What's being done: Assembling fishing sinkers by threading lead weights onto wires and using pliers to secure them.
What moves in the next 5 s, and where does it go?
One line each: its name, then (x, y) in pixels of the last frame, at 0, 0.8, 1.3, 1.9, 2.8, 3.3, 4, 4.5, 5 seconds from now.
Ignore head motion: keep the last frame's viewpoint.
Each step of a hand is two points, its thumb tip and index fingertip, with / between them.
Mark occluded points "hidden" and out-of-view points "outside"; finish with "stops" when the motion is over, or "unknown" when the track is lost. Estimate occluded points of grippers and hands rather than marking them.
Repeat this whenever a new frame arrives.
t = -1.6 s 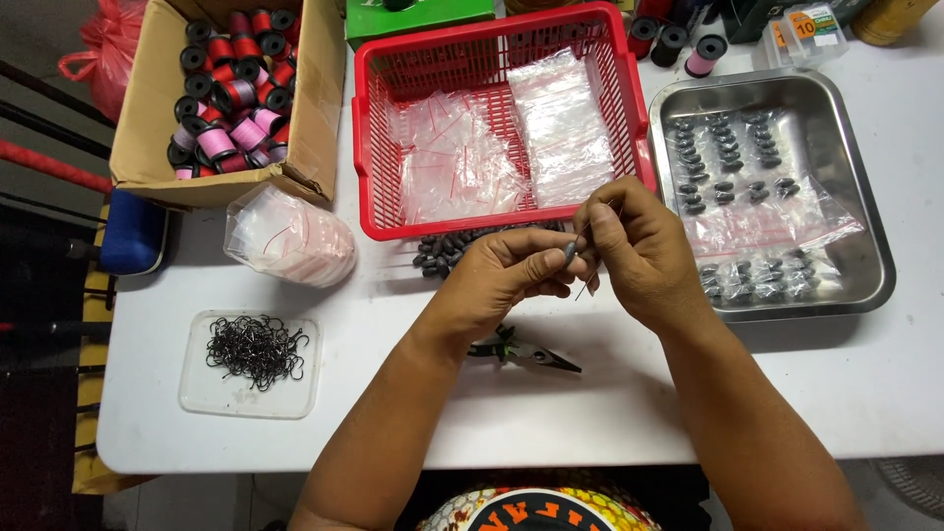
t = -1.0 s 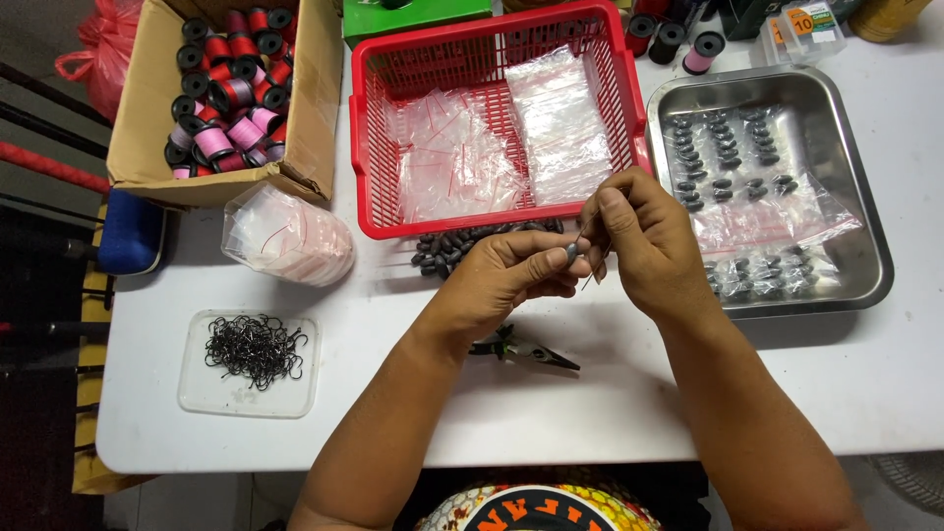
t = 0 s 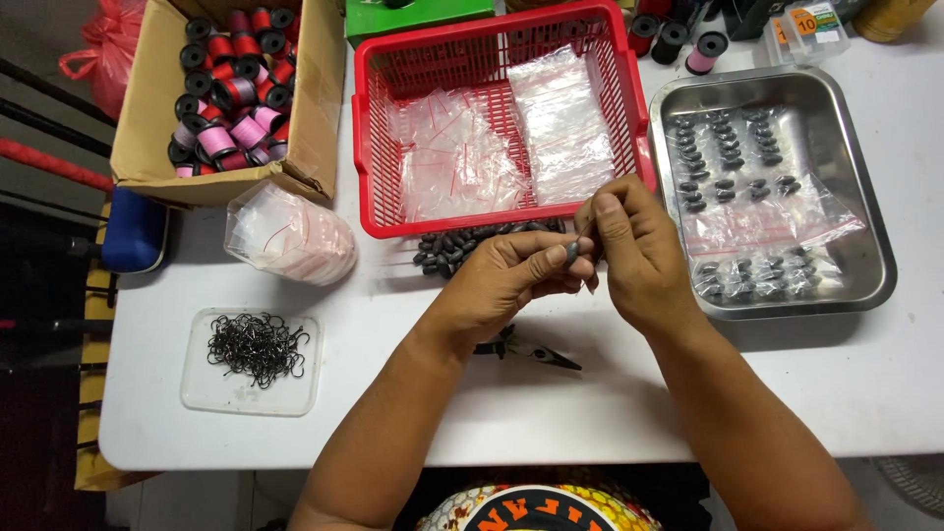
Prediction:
right hand: (608, 195)/(587, 218) (588, 206)/(574, 233) (595, 195)/(581, 230) (587, 208)/(570, 236) (597, 204)/(580, 238) (605, 196)/(585, 235) (578, 215)/(571, 253) (581, 215)/(573, 254) (575, 222)/(571, 265)

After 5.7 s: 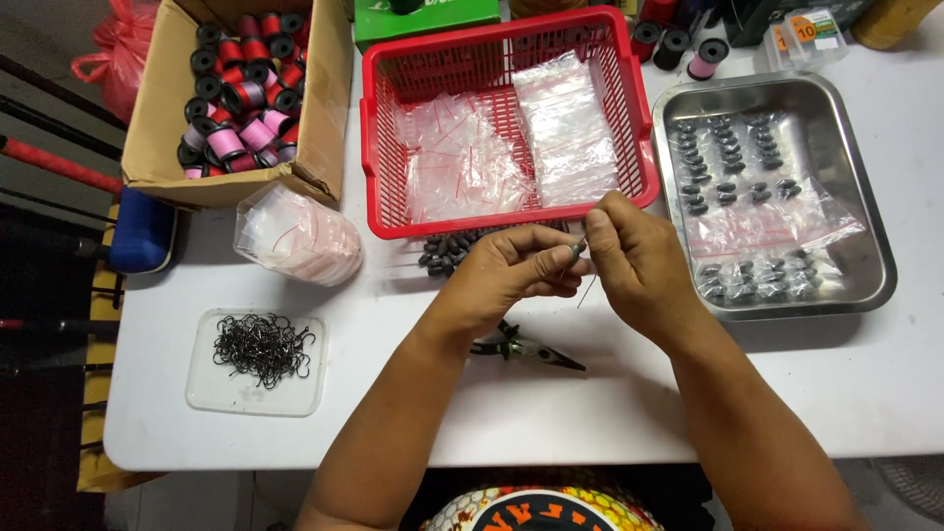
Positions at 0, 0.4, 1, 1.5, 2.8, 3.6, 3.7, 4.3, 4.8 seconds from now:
right hand: (592, 212)/(588, 249) (601, 206)/(597, 243) (586, 224)/(586, 258) (593, 222)/(590, 260) (610, 202)/(603, 248) (598, 213)/(594, 254) (591, 220)/(589, 262) (581, 219)/(578, 256) (583, 220)/(582, 253)

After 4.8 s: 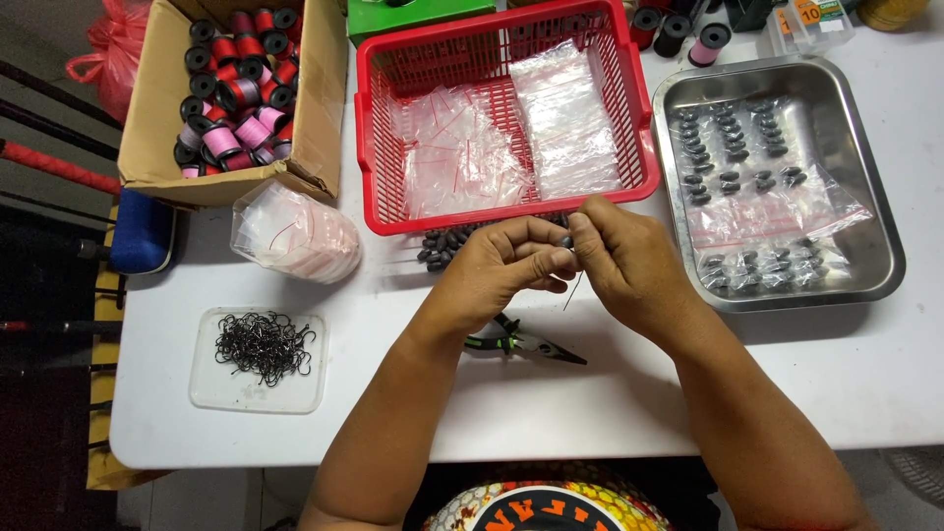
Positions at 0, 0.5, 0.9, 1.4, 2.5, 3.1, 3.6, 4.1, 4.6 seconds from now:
thin bent metal wire: (583, 268) (587, 265) (586, 265) (597, 258) (592, 267) (603, 260) (591, 270) (587, 266) (591, 262)
left hand: (567, 255)/(570, 242) (571, 247)/(578, 235) (570, 247)/(580, 237) (571, 247)/(582, 239) (568, 247)/(581, 246) (569, 245)/(588, 248) stops
right hand: (581, 213)/(581, 247) (585, 208)/(577, 247) (587, 208)/(577, 249) (601, 200)/(594, 244) (581, 210)/(581, 255) (611, 195)/(602, 249) (580, 212)/(574, 255) (590, 204)/(581, 251) (605, 190)/(594, 238)

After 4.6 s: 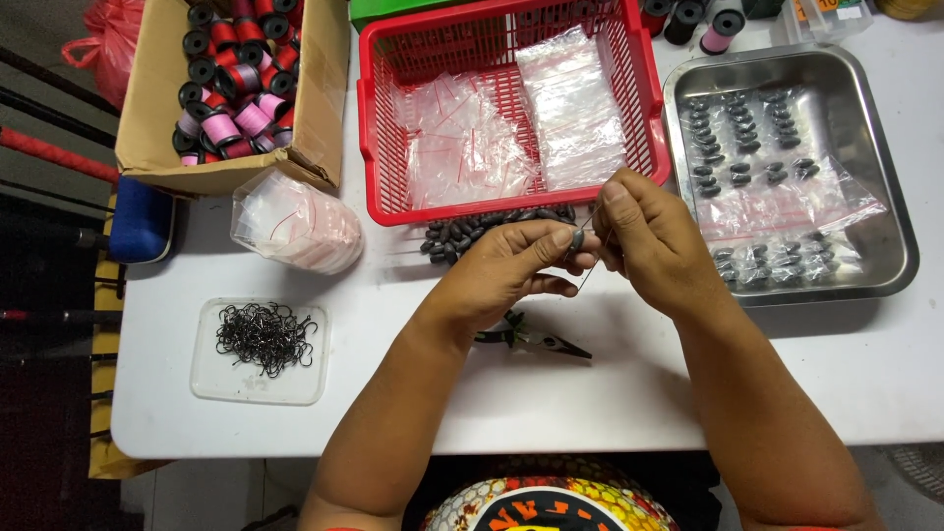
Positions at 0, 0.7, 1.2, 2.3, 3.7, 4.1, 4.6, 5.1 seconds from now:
left hand: (572, 230)/(594, 245) (570, 231)/(593, 247) (574, 234)/(596, 248) (578, 238)/(589, 236) (580, 243)/(598, 246) (575, 235)/(592, 241) (583, 246)/(597, 250) (579, 238)/(596, 244)
right hand: (615, 181)/(602, 230) (616, 186)/(601, 220) (589, 208)/(577, 249) (606, 193)/(596, 237) (623, 184)/(613, 238) (587, 207)/(584, 252) (609, 198)/(602, 236) (590, 208)/(583, 249)

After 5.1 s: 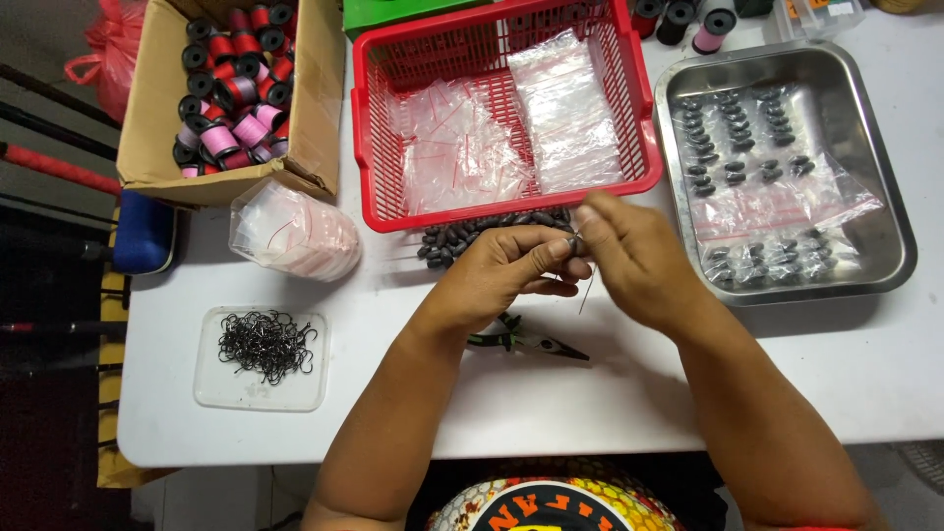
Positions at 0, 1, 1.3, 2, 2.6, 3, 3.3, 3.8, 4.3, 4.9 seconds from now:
gray oval lead sinker: (574, 245) (575, 248) (574, 248) (571, 252) (570, 249) (567, 231) (565, 231) (551, 217) (535, 208) (533, 207)
thin bent metal wire: (593, 267) (602, 262) (601, 263) (590, 278) (666, 210) (650, 219) (645, 221) (635, 230) (630, 232) (627, 231)
left hand: (571, 241)/(588, 246) (576, 250)/(590, 253) (570, 247)/(588, 252) (569, 249)/(586, 259) (570, 249)/(589, 239) (573, 240)/(583, 212) (568, 238)/(575, 209) (545, 215)/(553, 197) (528, 206)/(541, 196) (523, 203)/(537, 197)
right hand: (581, 210)/(575, 251) (600, 202)/(598, 246) (592, 205)/(592, 249) (579, 221)/(576, 265) (693, 145)/(682, 193) (673, 162)/(655, 207) (665, 165)/(649, 211) (673, 162)/(647, 207) (657, 166)/(637, 215) (654, 172)/(630, 216)

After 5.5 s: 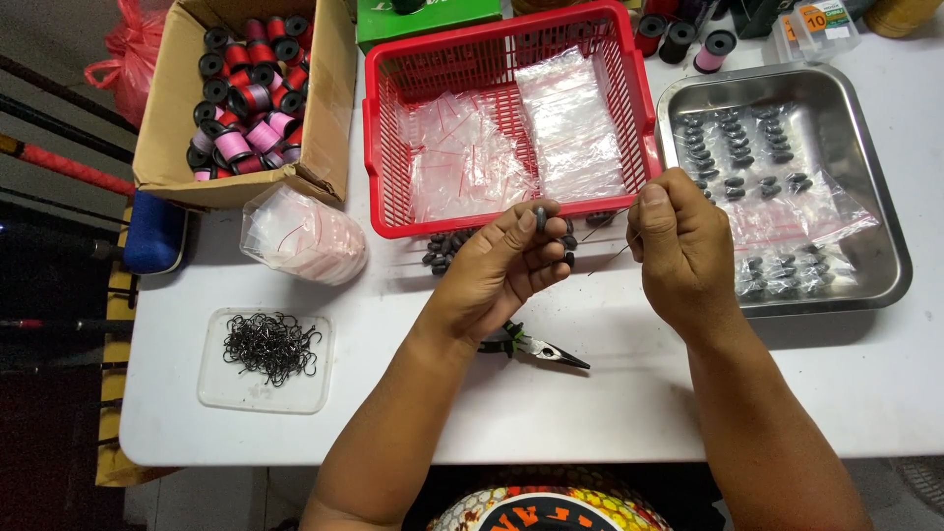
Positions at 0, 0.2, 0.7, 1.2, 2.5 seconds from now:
gray oval lead sinker: (538, 218) (539, 218) (554, 225) (569, 241) (579, 246)
thin bent metal wire: (625, 242) (626, 242) (630, 241) (622, 243) (595, 259)
left hand: (530, 215)/(553, 207) (532, 216)/(554, 204) (567, 233)/(563, 214) (579, 248)/(565, 227) (586, 250)/(588, 230)
right hand: (654, 184)/(630, 229) (652, 184)/(628, 229) (668, 184)/(638, 224) (658, 190)/(634, 231) (604, 215)/(601, 246)

